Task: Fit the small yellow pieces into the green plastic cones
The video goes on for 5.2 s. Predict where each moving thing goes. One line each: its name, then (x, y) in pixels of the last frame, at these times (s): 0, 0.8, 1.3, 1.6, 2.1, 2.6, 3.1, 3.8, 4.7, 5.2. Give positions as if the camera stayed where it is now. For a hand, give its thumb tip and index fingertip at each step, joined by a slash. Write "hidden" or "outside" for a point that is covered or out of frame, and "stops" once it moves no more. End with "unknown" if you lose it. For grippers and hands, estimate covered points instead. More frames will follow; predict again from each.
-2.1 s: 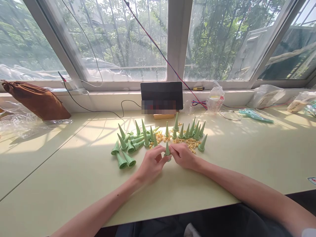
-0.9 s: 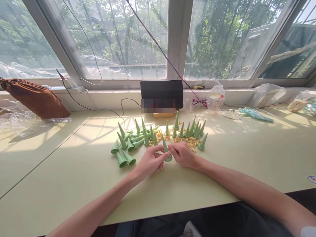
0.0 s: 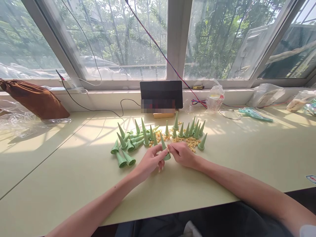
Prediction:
green plastic cone: (165, 148) (163, 146) (163, 146) (163, 146) (163, 144) (164, 144) (164, 144) (160, 143) (161, 152) (160, 151)
left hand: (170, 150)/(169, 154) (167, 148)/(166, 152) (167, 148)/(166, 153) (167, 147)/(166, 153) (166, 148)/(166, 151) (167, 149)/(171, 150) (167, 149)/(171, 151) (163, 146)/(160, 150) (162, 149)/(158, 151) (165, 152)/(160, 160)
right hand: (169, 147)/(176, 154) (168, 147)/(174, 154) (169, 149)/(175, 155) (169, 148)/(175, 154) (166, 153)/(171, 155) (165, 156)/(169, 156) (165, 155)/(168, 158) (168, 146)/(169, 147) (170, 142)/(172, 145) (170, 143)/(169, 145)

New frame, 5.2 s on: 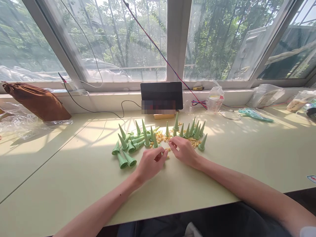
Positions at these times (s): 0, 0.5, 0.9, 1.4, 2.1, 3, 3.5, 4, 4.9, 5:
small yellow piece: (167, 158) (171, 158) (172, 158) (172, 158) (170, 151) hidden hidden hidden hidden hidden
left hand: (166, 152)/(161, 161) (169, 159)/(162, 167) (169, 160)/(162, 167) (170, 160)/(163, 167) (168, 155)/(171, 155) (166, 156)/(169, 159) (166, 156)/(168, 159) stops
right hand: (171, 144)/(169, 146) (169, 150)/(167, 153) (168, 149)/(168, 153) (168, 148)/(168, 151) (168, 150)/(167, 152) (169, 153)/(168, 156) (169, 153)/(168, 156) (168, 149)/(167, 151) stops

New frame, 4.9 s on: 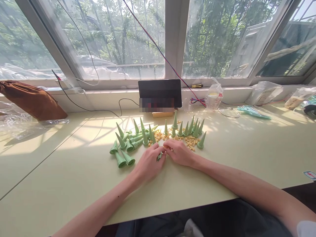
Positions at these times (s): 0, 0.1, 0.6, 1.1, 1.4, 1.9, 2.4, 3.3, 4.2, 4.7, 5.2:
right hand: (167, 149)/(166, 151) (167, 149)/(166, 152) (167, 149)/(166, 153) (168, 150)/(166, 153) (168, 150)/(168, 154) (168, 151)/(169, 155) (168, 152)/(173, 155) stops

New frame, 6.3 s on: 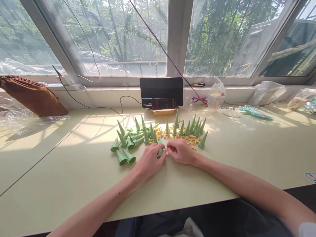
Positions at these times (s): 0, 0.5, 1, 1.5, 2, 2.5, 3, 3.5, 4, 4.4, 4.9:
green plastic cone: (160, 149) (160, 150) (161, 150) (161, 150) (161, 150) (161, 150) (161, 149) (161, 147) (159, 143) stops
left hand: (165, 150)/(167, 152) (165, 150)/(167, 150) (166, 150)/(167, 151) (166, 151)/(167, 153) (166, 152)/(167, 154) (166, 152)/(168, 154) (166, 151)/(167, 152) (166, 149)/(167, 147) (163, 146)/(165, 143) stops
right hand: (169, 150)/(172, 153) (169, 150)/(171, 153) (169, 150)/(171, 153) (169, 150)/(172, 154) (169, 151)/(173, 154) (169, 151)/(175, 154) (169, 150)/(172, 154) (170, 145)/(172, 151) (171, 144)/(169, 147) stops

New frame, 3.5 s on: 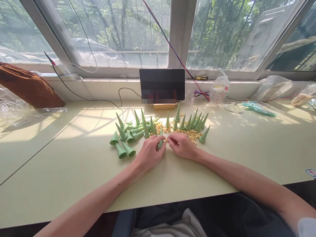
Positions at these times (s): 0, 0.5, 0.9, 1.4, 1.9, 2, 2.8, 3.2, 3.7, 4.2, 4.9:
green plastic cone: (161, 141) (159, 137) (158, 136) (159, 137) (161, 133) stops
left hand: (165, 143)/(167, 141) (163, 141)/(165, 138) (162, 140)/(164, 137) (164, 140)/(165, 137) (165, 141)/(160, 127) (166, 142)/(161, 129) (165, 141)/(162, 132) (165, 141)/(163, 131) (165, 142)/(164, 133) (165, 142)/(165, 135) (166, 142)/(164, 136)
right hand: (170, 140)/(171, 146) (171, 138)/(169, 142) (171, 138)/(168, 140) (171, 138)/(168, 141) (170, 136)/(168, 139) (170, 136)/(168, 137) (171, 137)/(167, 136) (170, 136)/(169, 138) (170, 137)/(173, 144) (168, 139)/(178, 146) (169, 139)/(168, 141)

